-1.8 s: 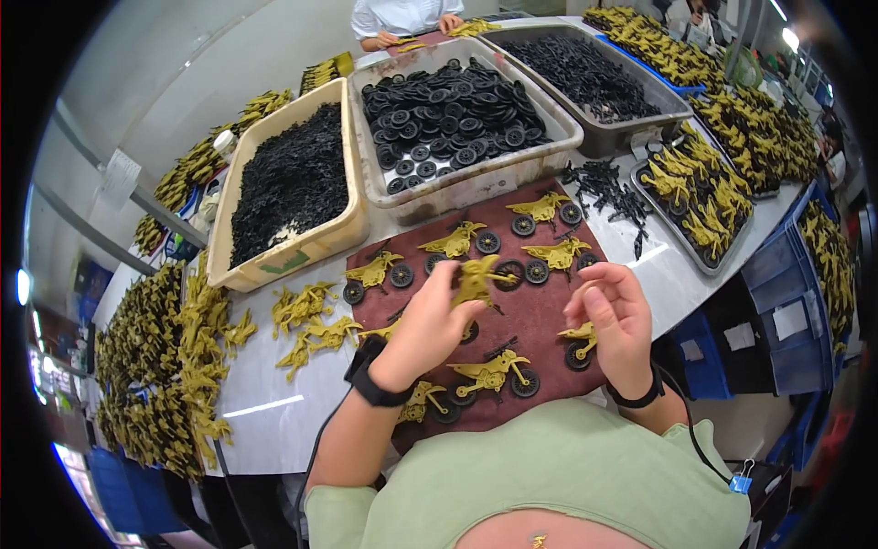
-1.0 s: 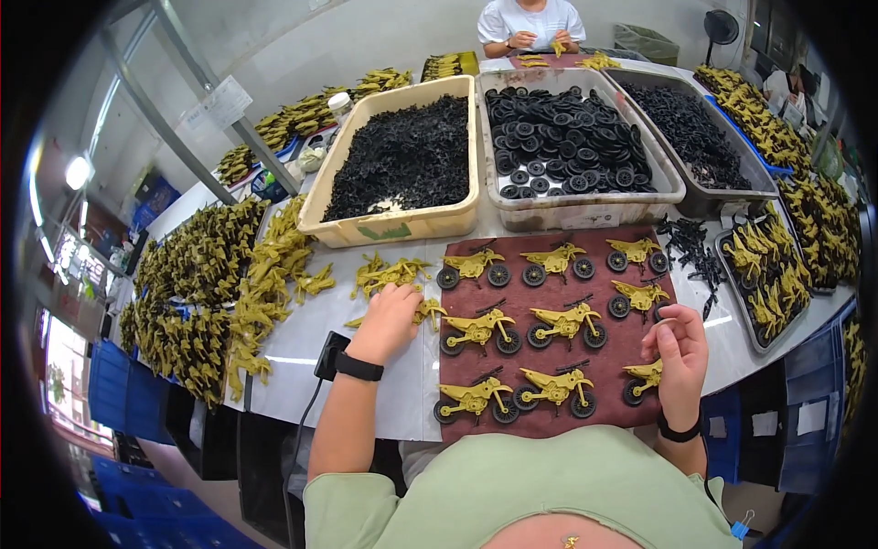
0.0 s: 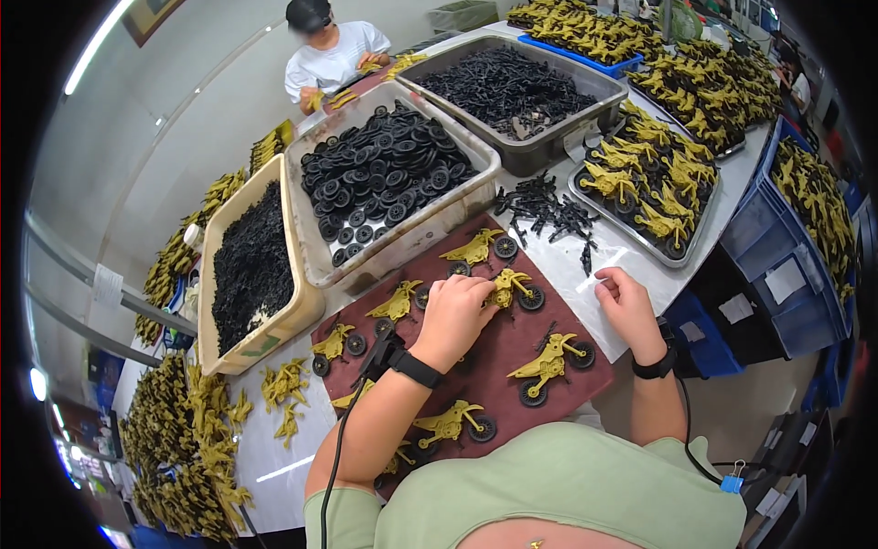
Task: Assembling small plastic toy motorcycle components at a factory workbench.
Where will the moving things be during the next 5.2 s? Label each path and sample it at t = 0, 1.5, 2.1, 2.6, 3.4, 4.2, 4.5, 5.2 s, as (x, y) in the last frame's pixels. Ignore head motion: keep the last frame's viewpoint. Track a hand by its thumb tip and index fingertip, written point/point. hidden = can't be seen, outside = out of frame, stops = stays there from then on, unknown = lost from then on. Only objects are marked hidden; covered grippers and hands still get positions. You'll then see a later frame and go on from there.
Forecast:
yellow toy motorcycle: (505, 288) (544, 347) (537, 345) (505, 353) (487, 355) (498, 380) (497, 383) (487, 390)
yellow motorcycle body shell: (499, 288) (536, 350) (535, 341) (503, 353) (485, 354) hidden hidden hidden
left hand: (493, 310)/(493, 289) (533, 372)/(530, 345) (513, 379)/(518, 348) (491, 371)/(476, 323) (459, 366)/(462, 348) (497, 396)/(489, 366) (496, 398)/(488, 370) (486, 404)/(476, 376)
right hand: (599, 288)/(599, 277) (551, 353)/(546, 328) (556, 338)/(540, 309) (539, 354)/(524, 327) (534, 348)/(520, 316) (520, 373)/(516, 357) (520, 379)/(511, 364) (517, 388)/(504, 374)

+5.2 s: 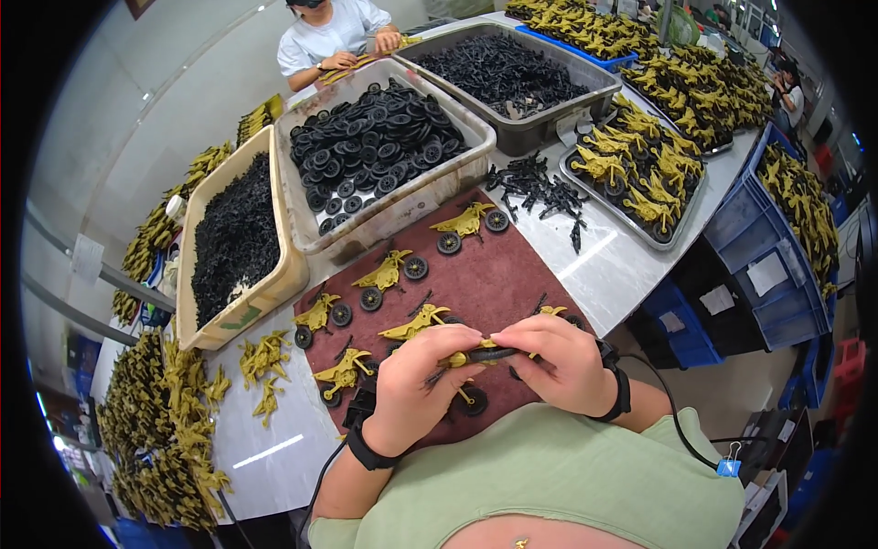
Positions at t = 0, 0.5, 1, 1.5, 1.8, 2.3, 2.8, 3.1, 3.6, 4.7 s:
yellow toy motorcycle: (483, 354) (485, 359) (475, 370) (472, 366) (462, 364) (446, 371) (407, 345) (469, 308) (397, 334) (397, 334)
yellow motorcycle body shell: (266, 402) (266, 402) (266, 402) (266, 402) (266, 402) (266, 402) (266, 402) (267, 388) (285, 371) (325, 308)
left hand: (481, 370)/(473, 338) (477, 372)/(474, 343) (478, 385)/(479, 352) (472, 384)/(471, 352) (482, 372)/(466, 339) (461, 372)/(458, 341) (417, 349)/(399, 319) (287, 398)/(273, 379) (300, 395)/(286, 369) (329, 325)/(329, 306)
right hand: (512, 354)/(501, 337) (510, 368)/(501, 357) (505, 367)/(505, 354) (503, 362)/(501, 348) (486, 371)/(482, 334) (481, 381)/(478, 344) (505, 299)/(503, 273) (529, 278)/(533, 255) (482, 282)/(485, 258) (486, 311)/(488, 292)

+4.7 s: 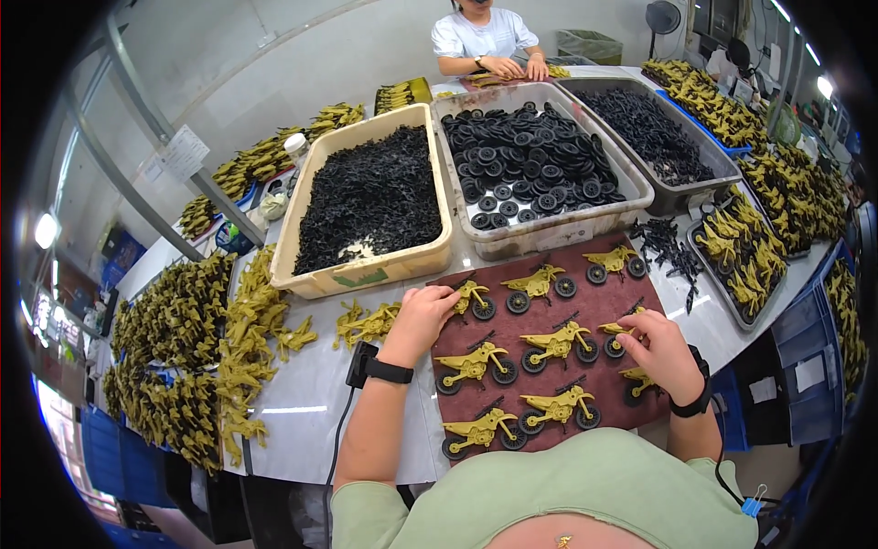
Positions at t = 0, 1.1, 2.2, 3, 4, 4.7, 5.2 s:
yellow toy motorcycle: (466, 298) (466, 295) (572, 375) (545, 358) (499, 333) (449, 320) (449, 320)
yellow motorcycle body shell: (462, 296) (463, 294) (566, 379) hidden hidden hidden hidden
left hand: (451, 314)/(459, 296) (451, 314)/(455, 289) (549, 400)/(555, 371) (529, 389)/(543, 368) (474, 327)/(470, 321) (367, 326)/(367, 304) (566, 370)/(586, 317)
right hand: (620, 341)/(623, 326) (611, 343)/(612, 328) (572, 384)/(570, 361) (575, 359)/(560, 334) (566, 361)/(573, 322) (577, 357)/(571, 341) (579, 336)/(576, 315)

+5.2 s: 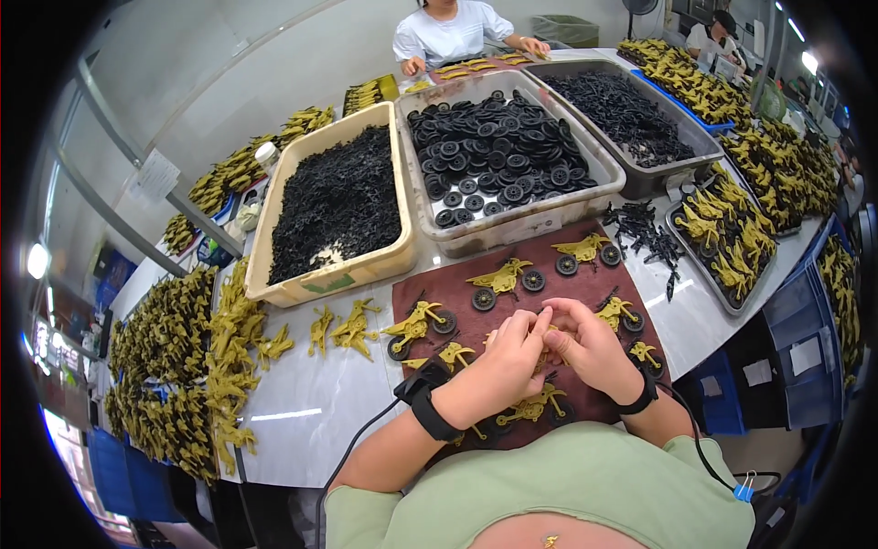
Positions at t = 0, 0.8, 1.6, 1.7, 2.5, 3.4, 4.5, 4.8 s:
yellow toy motorcycle: (503, 277) (503, 277) (511, 273) (511, 273) (573, 347) (542, 339) (499, 281) (499, 281)
yellow motorcycle body shell: hidden hidden (508, 273) (508, 272) (563, 353) hidden hidden hidden
right hand: (546, 332)/(544, 309) (578, 316)/(575, 300) (573, 320)/(567, 309) (572, 319)/(567, 307) (573, 354)/(572, 331) (572, 344)/(571, 305) (621, 313)/(616, 301) (623, 304)/(616, 297)

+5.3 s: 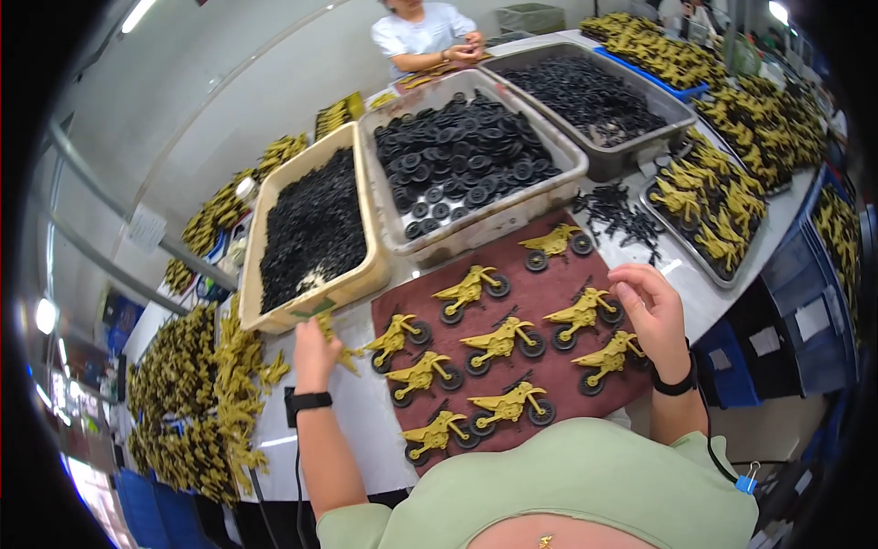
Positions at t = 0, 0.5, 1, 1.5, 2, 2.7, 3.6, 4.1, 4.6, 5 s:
yellow toy motorcycle: (554, 243) (554, 243) (554, 243) (554, 243) (558, 244) (616, 275) (609, 261) (597, 274) (596, 280) (584, 299)
yellow motorcycle body shell: (327, 329) (424, 288) (548, 239) (548, 242) (551, 244) (608, 280) hidden hidden hidden hidden
left hand: (334, 339)/(317, 317) (427, 316)/(412, 262) (535, 261)/(535, 227) (543, 260)/(543, 233) (540, 265)/(545, 237) (607, 295)/(605, 272) (589, 285)/(599, 260) (580, 291)/(572, 245) (576, 294)/(577, 275) (576, 337)/(569, 294)
right hand: (621, 287)/(614, 279) (641, 248)/(638, 242) (621, 267)/(617, 261) (623, 270)/(619, 264) (621, 271)/(617, 266) (621, 291)/(612, 267) (628, 268)/(614, 242) (618, 278)/(611, 257) (613, 278)/(606, 267) (590, 292)/(593, 277)

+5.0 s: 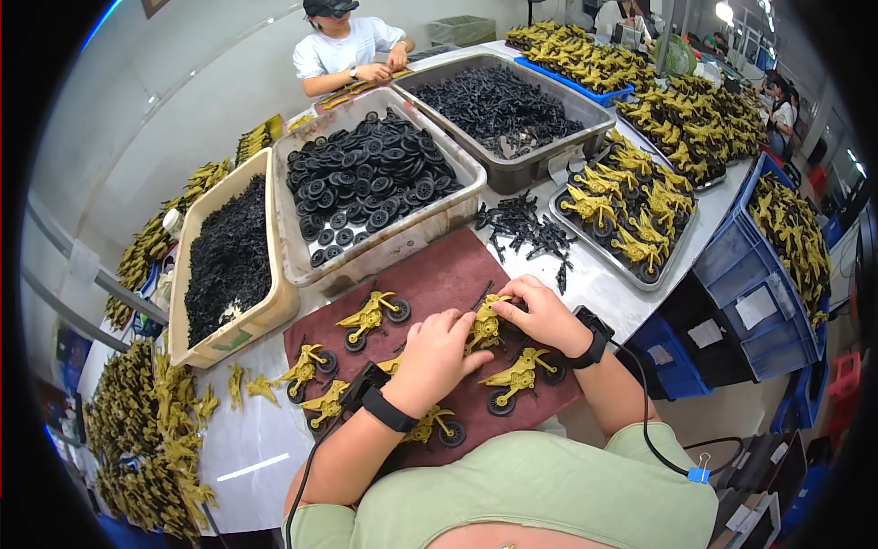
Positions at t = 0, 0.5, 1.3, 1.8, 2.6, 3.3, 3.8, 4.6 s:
yellow toy motorcycle: (486, 334) (498, 333) (660, 203) (649, 228) hidden hidden hidden hidden
yellow toy motorcycle: (487, 318) (497, 319) (661, 197) (665, 202) hidden hidden hidden hidden
yellow toy motorcycle: (520, 375) (520, 375) (520, 375) (520, 375) (510, 383) (706, 182) (663, 174) hidden
yellow toy motorcycle: (428, 424) (428, 424) (428, 424) (428, 424) (427, 422) (428, 411) (450, 381) (675, 164)
left hand: (483, 357)/(471, 314) (483, 360)/(475, 309) (388, 374)/(388, 349) (382, 377)/(385, 356) (414, 450)/(409, 411) (416, 434)/(416, 388) (425, 403)/(438, 356) (540, 272)/(555, 223)
right hand: (495, 310)/(498, 294) (486, 342)/(501, 316) (651, 200)/(661, 204) (641, 221)/(659, 232) (515, 393)/(516, 341) (701, 173)/(714, 175) (665, 171)/(678, 174) (688, 162)/(696, 154)

